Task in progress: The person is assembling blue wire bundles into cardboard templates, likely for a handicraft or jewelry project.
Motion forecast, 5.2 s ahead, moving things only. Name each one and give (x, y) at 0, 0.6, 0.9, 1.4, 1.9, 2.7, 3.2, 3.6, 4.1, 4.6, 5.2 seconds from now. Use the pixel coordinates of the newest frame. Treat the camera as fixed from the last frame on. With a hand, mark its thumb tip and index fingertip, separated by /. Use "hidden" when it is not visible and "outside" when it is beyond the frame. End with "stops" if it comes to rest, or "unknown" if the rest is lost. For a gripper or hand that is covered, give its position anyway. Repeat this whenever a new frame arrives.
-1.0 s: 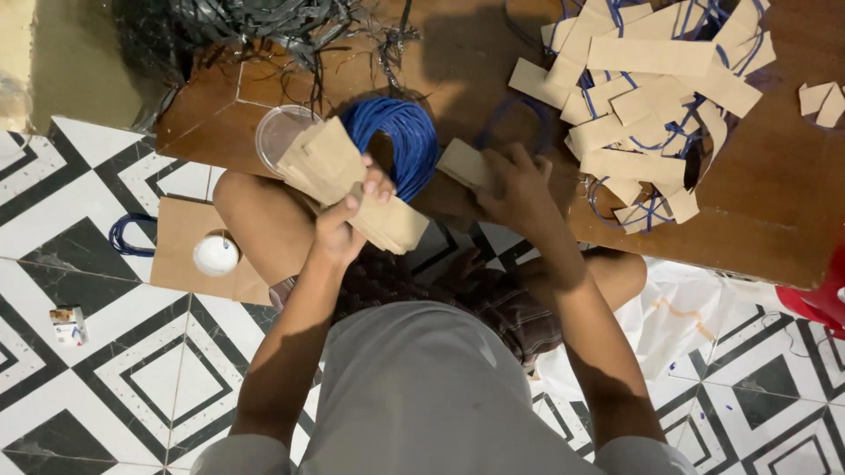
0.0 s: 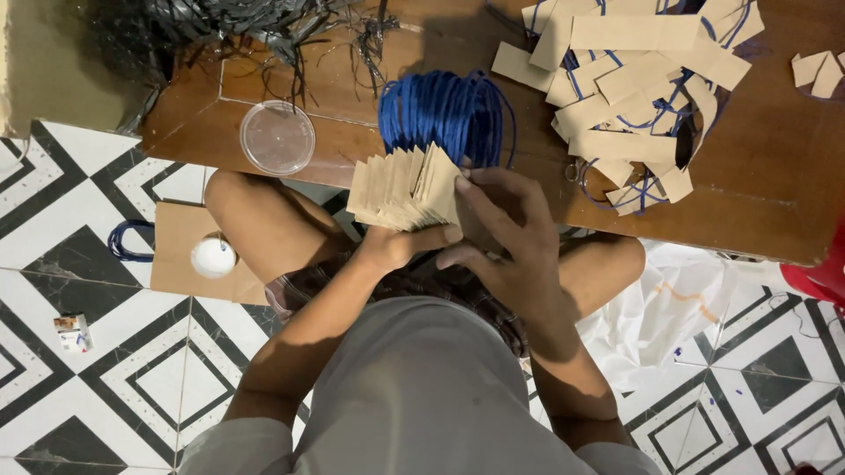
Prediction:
bundle of blue cord handles with cardboard strips: (422, 161) (463, 193) (461, 187) (387, 150) (408, 144) (444, 156) (474, 165) (471, 180) (435, 193) (414, 171) (455, 158)
cardboard strip with blue cord loop: hidden hidden hidden hidden hidden hidden hidden hidden (623, 19) (642, 9) (492, 167)
left hand: (437, 221)/(454, 213) (447, 244)/(435, 166) (437, 239)/(429, 165) (402, 229)/(386, 153) (429, 208)/(412, 137) (465, 241)/(468, 172) (459, 244)/(469, 210) (465, 245)/(470, 183) (437, 235)/(437, 199) (423, 198)/(423, 178) (446, 191)/(457, 157)
right hand: (430, 257)/(460, 178) (437, 264)/(442, 227) (440, 259)/(440, 215) (437, 238)/(431, 199) (471, 241)/(491, 190) (425, 258)/(476, 87) (437, 205)/(440, 188) (459, 249)/(466, 162) (598, 33)/(616, 15) (615, 21)/(622, 15) (535, 175)/(542, 174)

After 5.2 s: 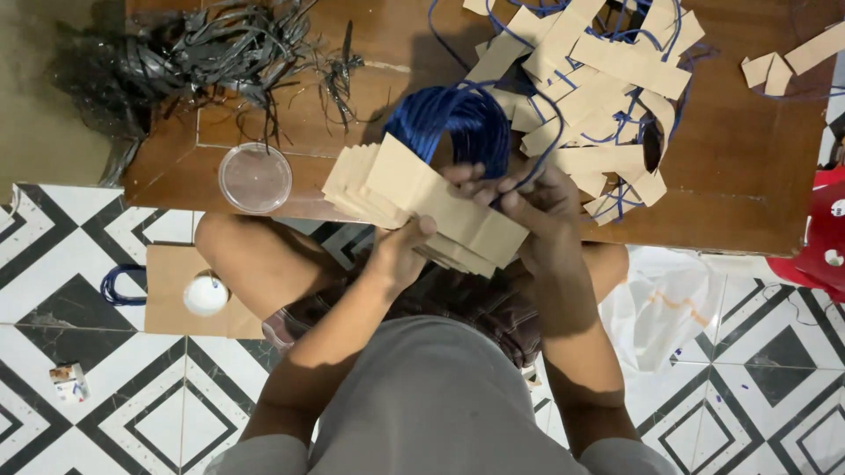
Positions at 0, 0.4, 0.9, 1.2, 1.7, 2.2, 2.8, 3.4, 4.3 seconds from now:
bundle of blue cord handles with cardboard strips: (429, 182) (415, 196) (400, 211) (402, 225) (412, 219) (405, 219) (426, 237) (430, 212) (341, 180)
cardboard strip with blue cord loop: (465, 187) (445, 219) (422, 242) (421, 257) (431, 257) (414, 254) (428, 275) hidden hidden
cardboard strip with blue cord loop: (500, 53) (500, 53) (500, 53) (500, 53) (500, 53) (500, 53) (500, 53) (500, 53) outside
left hand: (423, 214)/(432, 180) (406, 254)/(423, 186) (386, 277)/(421, 210) (379, 288)/(421, 221) (405, 284)/(440, 225) (364, 276)/(421, 215) (392, 298)/(438, 256) (432, 264)/(453, 207) (349, 204)/(354, 178)
right hand: (506, 192)/(513, 189) (525, 189)/(520, 186) (517, 208)/(511, 187) (527, 203)/(527, 198) (512, 183)/(516, 184) (500, 200)/(491, 140) (476, 202)/(458, 156) (467, 251)/(476, 131) (454, 3)/outside

